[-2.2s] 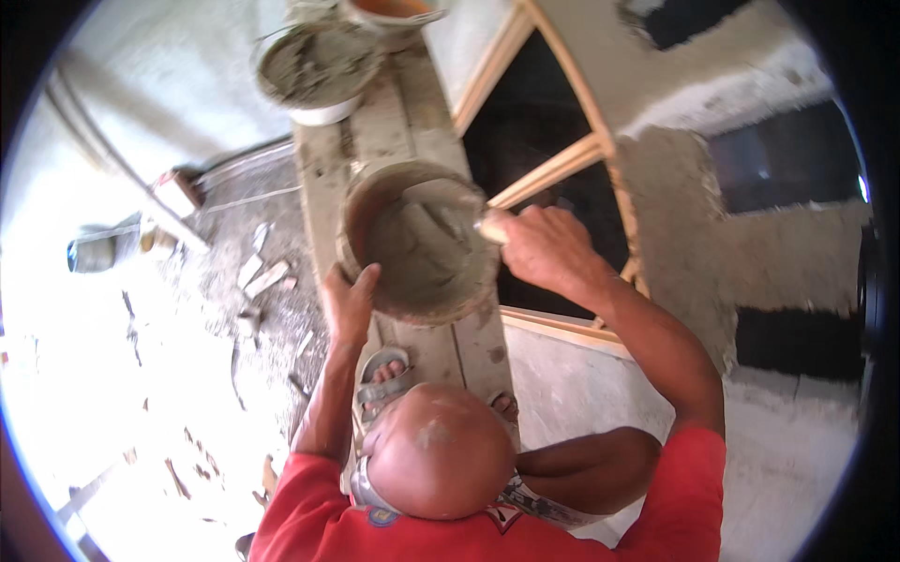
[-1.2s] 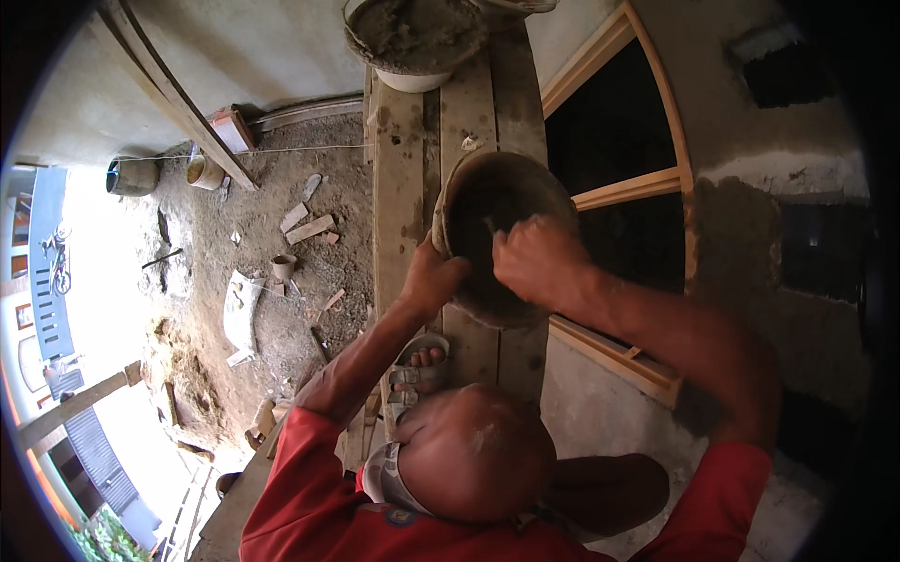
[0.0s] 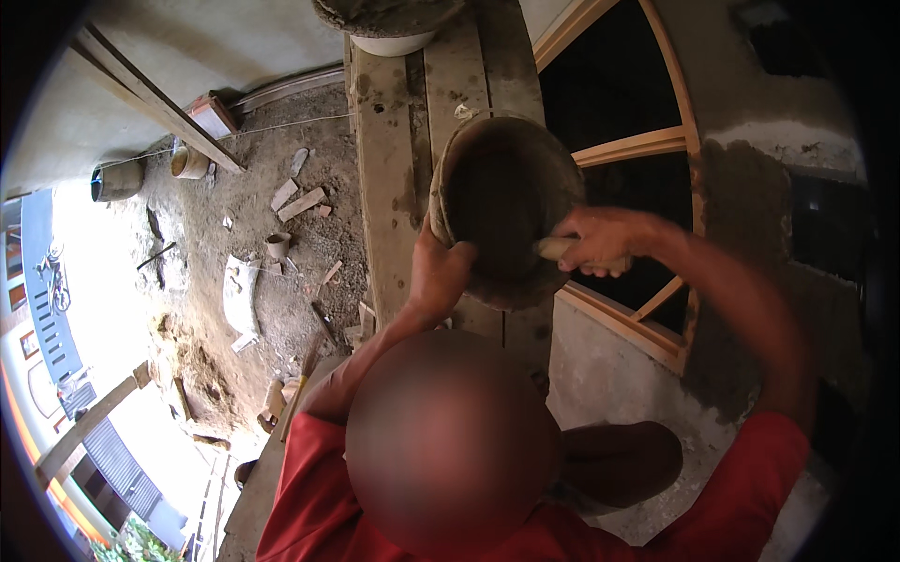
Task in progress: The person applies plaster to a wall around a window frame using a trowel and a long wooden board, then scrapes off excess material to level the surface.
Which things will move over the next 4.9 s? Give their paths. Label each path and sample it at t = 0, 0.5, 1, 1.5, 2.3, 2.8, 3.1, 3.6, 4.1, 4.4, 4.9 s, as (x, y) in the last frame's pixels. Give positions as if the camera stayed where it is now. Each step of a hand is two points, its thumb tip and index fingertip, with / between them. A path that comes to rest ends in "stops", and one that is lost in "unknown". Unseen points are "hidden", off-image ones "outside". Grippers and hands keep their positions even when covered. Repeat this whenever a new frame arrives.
mortar-coated plastic bucket: (506, 211) (500, 209) (498, 208) (505, 208) (507, 208) (485, 212) stops
wooden-handled trowel: (529, 246) (526, 217) (508, 259) (543, 208) (570, 231) (591, 242) (579, 283) (544, 201) (586, 221) (522, 198) (537, 183)
left hand: (467, 248)/(456, 208) (456, 248)/(452, 214) (452, 234)/(451, 219) (464, 245)/(458, 206) (473, 225)/(463, 204) (420, 242)/(387, 221) (471, 321)/(438, 274) (474, 270)/(441, 209) (391, 245)/(367, 221) (414, 251)/(416, 241) (428, 237)/(424, 217)
right hand: (561, 267)/(566, 265) (572, 245)/(560, 220) (560, 279)/(540, 260) (580, 228)/(582, 229) (605, 248)/(608, 249) (646, 296)/(645, 274) (619, 303)/(632, 301) (615, 243)/(605, 229) (648, 278)/(640, 236) (563, 220)/(559, 209) (579, 183)/(577, 180)

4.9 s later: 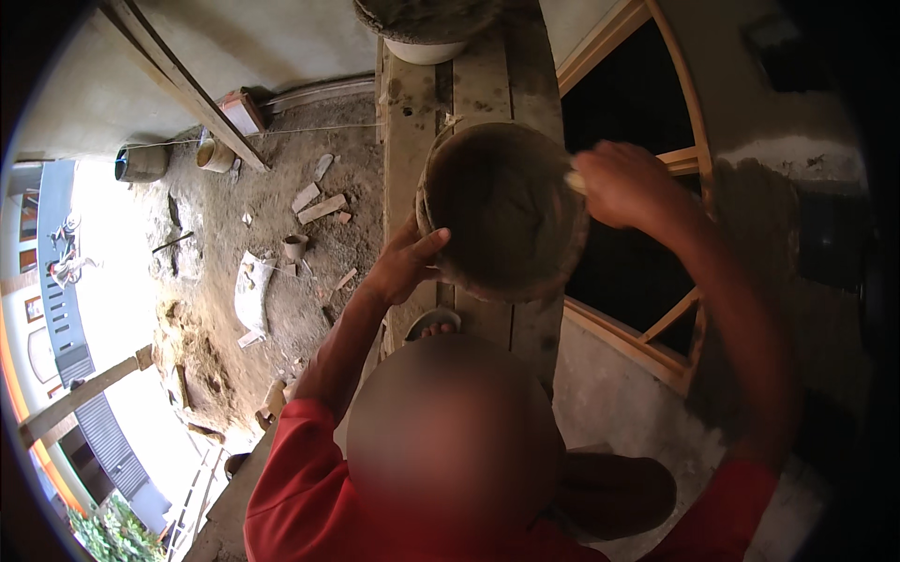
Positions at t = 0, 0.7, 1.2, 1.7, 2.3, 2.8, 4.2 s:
mortar-coated plastic bucket: (502, 211) (501, 208) (509, 204) (532, 214) (805, 454) hidden hidden
wooden-handled trowel: (554, 185) (546, 180) (559, 221) (597, 246) hidden hidden hidden
left hand: (447, 229)/(444, 213) (442, 234)/(447, 233) (460, 228)/(469, 226) (485, 225)/(477, 225) (752, 546)/(748, 496) unknown
right hand: (593, 187)/(592, 186) (588, 222)/(592, 219) (608, 270)/(609, 260) (637, 306)/(632, 294) unknown

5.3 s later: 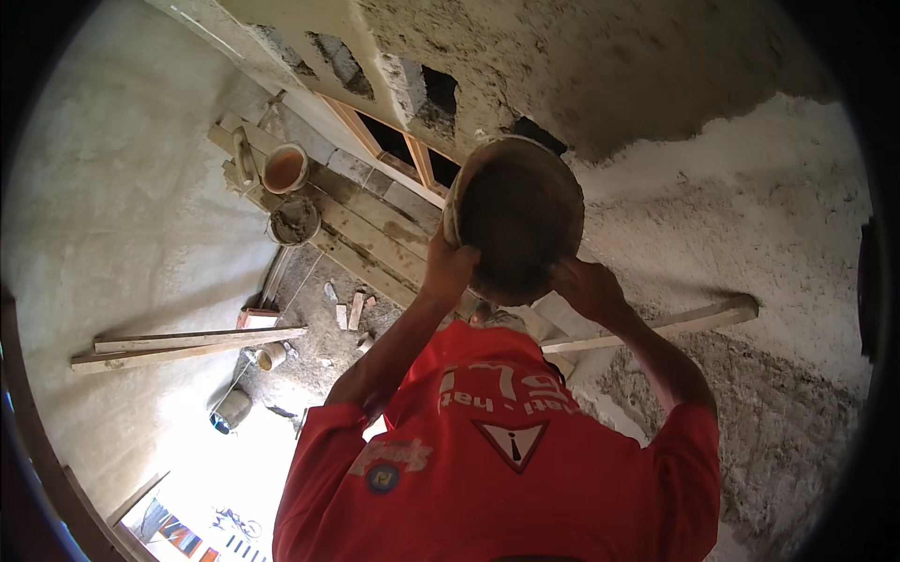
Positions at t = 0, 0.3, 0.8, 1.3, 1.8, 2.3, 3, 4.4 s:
mortar-coated plastic bucket: (513, 221) (517, 220) (511, 246) (514, 231) (524, 208) (538, 218) (540, 227) (548, 227)
wooden-handled trowel: (540, 264) (537, 239) (539, 255) (547, 250) (580, 227) (622, 226) (556, 251) (591, 210)
left hand: (473, 254)/(470, 216) (480, 252)/(478, 225) (485, 276)/(482, 262) (495, 262)/(492, 255) (505, 237)/(502, 220) (512, 249)/(505, 223) (510, 260)/(501, 223) (513, 260)/(500, 216)
right hand: (556, 283)/(561, 265) (576, 275)/(584, 256) (578, 285)/(584, 266) (590, 284)/(599, 260) (644, 251)/(641, 235) (673, 260)/(670, 237) (591, 283)/(589, 260) (636, 241)/(630, 226)

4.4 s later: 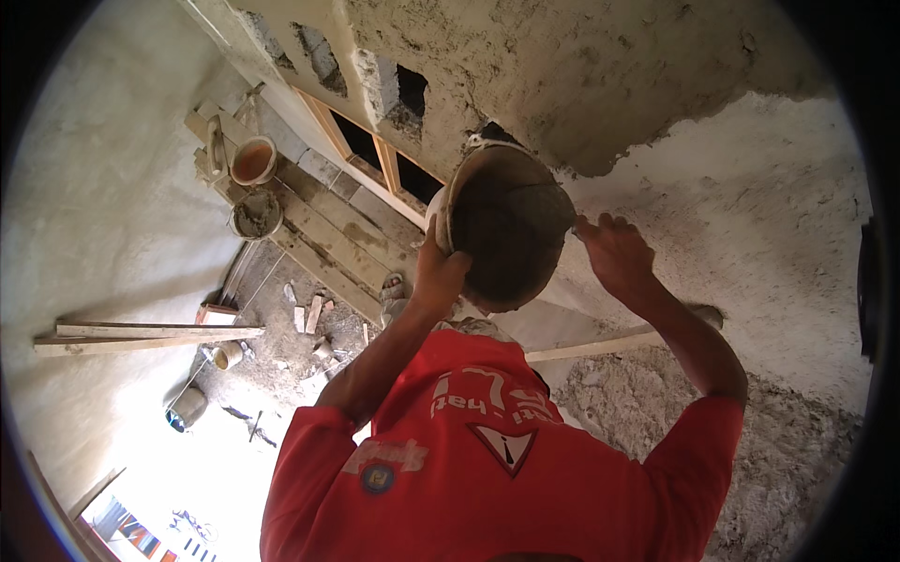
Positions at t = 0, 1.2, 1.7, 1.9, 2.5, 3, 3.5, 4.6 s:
mortar-coated plastic bucket: (502, 226) (434, 216) (457, 220) (475, 222) (469, 216) (441, 199) (427, 197) (449, 186)
wooden-handled trowel: (548, 212) (476, 229) (623, 170) (533, 214) (487, 238) (467, 197) (637, 30) (467, 191)
left hand: (464, 258)/(454, 214) (410, 255)/(401, 225) (428, 259)/(418, 220) (444, 256)/(430, 212) (435, 256)/(423, 208) (411, 241)/(404, 208) (399, 244)/(391, 212) (408, 226)/(402, 183)
right hand: (595, 245)/(589, 230) (557, 254)/(552, 220) (645, 206)/(645, 171) (589, 239)/(580, 218) (531, 269)/(531, 242) (537, 235)/(534, 195) (655, 87)/(665, 75) (518, 231)/(517, 201)

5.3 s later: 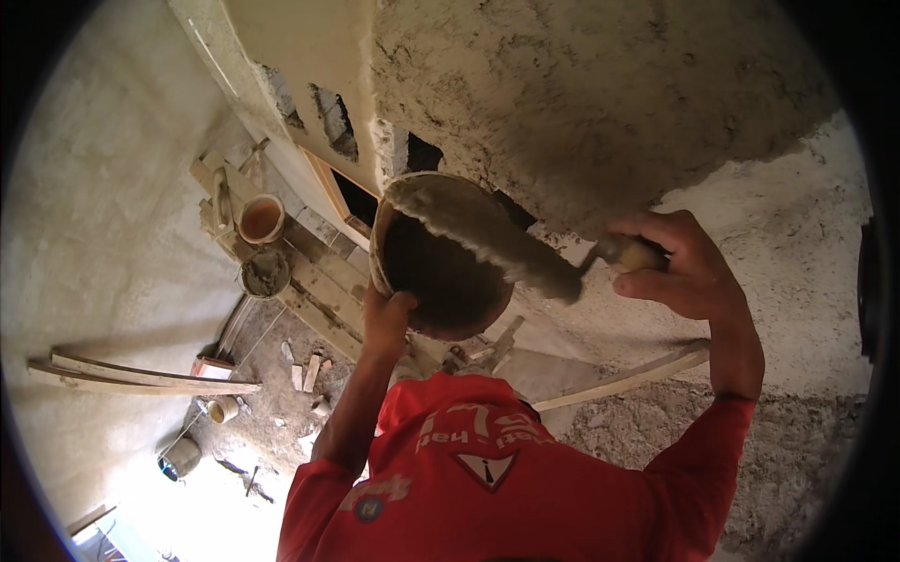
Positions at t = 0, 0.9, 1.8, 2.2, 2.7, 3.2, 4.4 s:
mortar-coated plastic bucket: (442, 257) (515, 276) (456, 255) (402, 256) (413, 256) (444, 246) (365, 252)
wooden-handled trowel: (520, 257) (560, 274) (483, 259) (437, 246) (551, 160) (489, 251) (372, 228)
left hand: (410, 293)/(407, 270) (471, 299)/(470, 249) (415, 297)/(409, 259) (374, 300)/(368, 268) (383, 298)/(374, 260) (408, 275)/(383, 224) (342, 294)/(331, 263)
right hand: (615, 284)/(604, 230) (589, 299)/(587, 286) (541, 290)/(540, 258) (534, 257)/(521, 218) (598, 196)/(605, 159) (514, 276)/(507, 261) (464, 233)/(447, 197)

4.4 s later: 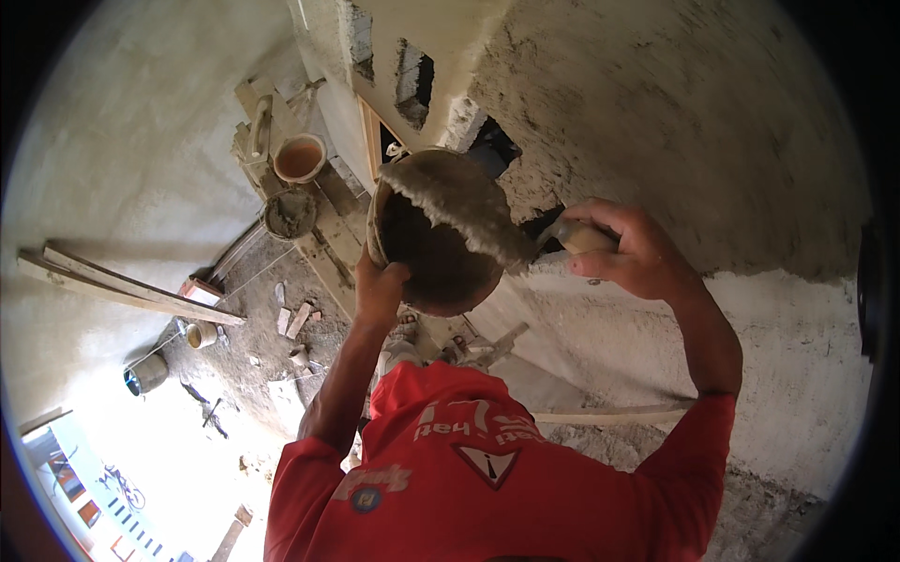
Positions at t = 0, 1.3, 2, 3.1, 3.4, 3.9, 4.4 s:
mortar-coated plastic bucket: (439, 235) (519, 240) (507, 223) (561, 263) (573, 271) (554, 247) (475, 214)
wooden-handled trowel: (481, 222) (516, 273) (556, 229) (601, 261) (589, 292) (560, 255) (528, 212)
left hand: (404, 271)/(397, 234) (479, 260)/(466, 201) (457, 257)/(457, 215) (516, 279)/(510, 217) (531, 285)/(526, 218) (500, 272)/(502, 218) (421, 254)/(416, 210)
right hand: (575, 262)/(565, 220) (532, 297)/(530, 271) (621, 283)/(629, 246) (637, 298)/(630, 272) (591, 320)/(590, 295) (596, 300)/(600, 271) (632, 276)/(632, 214)

